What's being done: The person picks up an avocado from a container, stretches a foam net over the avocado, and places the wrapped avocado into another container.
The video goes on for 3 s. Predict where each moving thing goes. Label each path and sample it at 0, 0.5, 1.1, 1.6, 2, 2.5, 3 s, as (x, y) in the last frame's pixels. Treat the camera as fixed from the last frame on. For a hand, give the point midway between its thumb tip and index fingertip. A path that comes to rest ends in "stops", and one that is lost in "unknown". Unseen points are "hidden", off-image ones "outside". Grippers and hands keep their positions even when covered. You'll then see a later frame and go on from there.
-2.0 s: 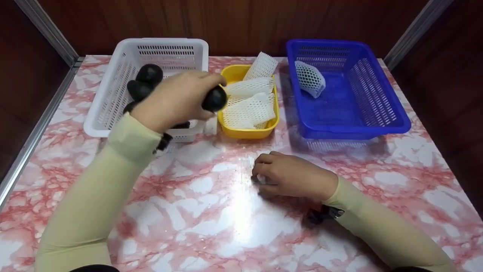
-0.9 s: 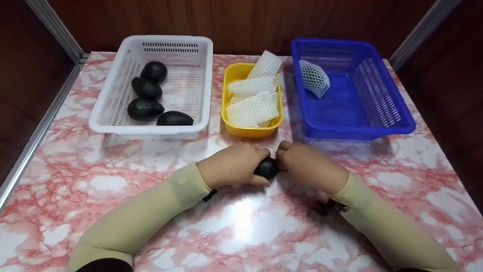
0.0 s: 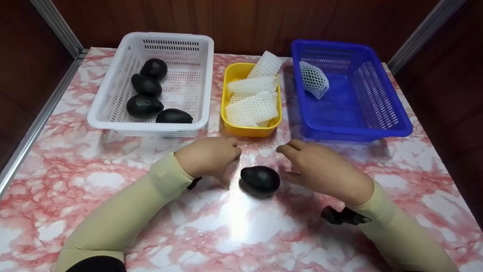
white foam net: (265, 66) (265, 66) (265, 66) (265, 66) (275, 65) (266, 62) (258, 53)
left hand: (236, 172) (232, 166) (254, 146) (272, 61) (281, 59) (271, 51) (262, 38)
right hand: (282, 163) (269, 180) (270, 174) stops

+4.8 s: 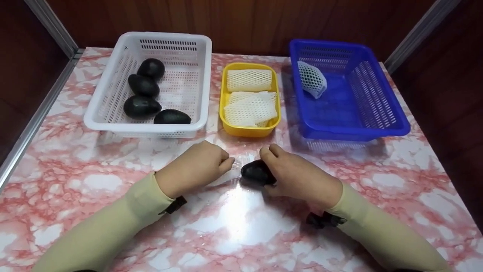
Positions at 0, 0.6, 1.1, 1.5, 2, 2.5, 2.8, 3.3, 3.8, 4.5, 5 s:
dark avocado: (259, 172) (259, 171) (259, 171) (259, 171) (254, 167) (246, 162) (246, 161) (247, 160) (247, 161) (249, 155) (244, 162)
white foam net: (232, 168) (228, 165) (230, 163) (231, 168) (231, 169) (228, 164) (226, 166) (232, 162) (236, 163) (237, 158) (240, 162)
left hand: (228, 164) (224, 164) (227, 162) (235, 165) (236, 168) (242, 161) (235, 164) (242, 163) (255, 161) (248, 161) (252, 163)
right hand: (266, 172) (268, 172) (268, 172) (267, 172) (263, 169) (247, 163) (248, 163) (251, 162) (251, 162) (257, 156) (253, 161)

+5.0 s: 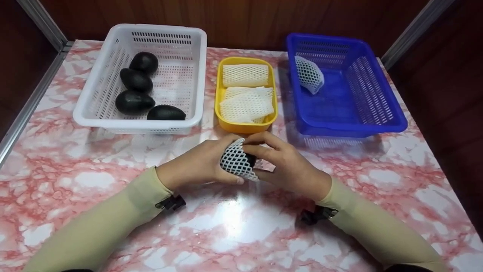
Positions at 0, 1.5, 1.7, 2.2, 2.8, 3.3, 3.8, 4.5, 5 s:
dark avocado: (240, 159) (238, 147) (237, 145) (242, 152) (250, 150) (273, 123) (273, 126) stops
white foam net: (236, 159) (237, 148) (237, 145) (241, 152) (248, 150) (273, 123) (273, 126) stops
left hand: (249, 160) (239, 146) (241, 144) (248, 150) (239, 168) (239, 167) (234, 150) (233, 152) (216, 179)
right hand: (250, 158) (255, 145) (260, 143) (246, 165) (254, 156) (278, 114) stops

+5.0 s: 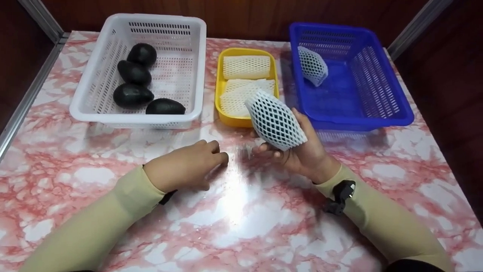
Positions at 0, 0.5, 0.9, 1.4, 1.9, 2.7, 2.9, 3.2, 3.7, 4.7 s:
dark avocado: (275, 122) (260, 133) (265, 123) (330, 72) (316, 80) (317, 88) (318, 88) (325, 94) stops
white foam net: (275, 122) (257, 134) (262, 123) (328, 70) (315, 79) (316, 87) (317, 87) (325, 94) stops
left hand: (217, 173) (215, 174) (218, 172) (218, 174) (218, 173) (219, 174) (219, 174) (218, 174) (218, 174) (200, 88)
right hand: (279, 107) (262, 139) (272, 125) (335, 74) (318, 79) (314, 79) (309, 80) (285, 106) (262, 159) (264, 169)

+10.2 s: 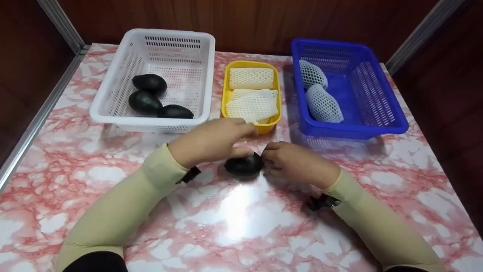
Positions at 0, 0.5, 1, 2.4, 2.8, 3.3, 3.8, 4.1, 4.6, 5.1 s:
dark avocado: (244, 164) (244, 164) (243, 165) (255, 162) (258, 161) (258, 161) (258, 161) (258, 161) (259, 159) (248, 157)
white foam net: (251, 107) (251, 107) (253, 108) (221, 165) (217, 172) (216, 173) (215, 171) (217, 170) (227, 162) (228, 169)
left hand: (259, 142) (260, 90) (258, 100) (218, 171) (232, 159) (228, 165) (219, 162) (227, 160) (227, 160) (240, 158)
right hand: (267, 167) (257, 156) (250, 163) (261, 164) (262, 162) (262, 163) (261, 162) (263, 163) (264, 160) (253, 157)

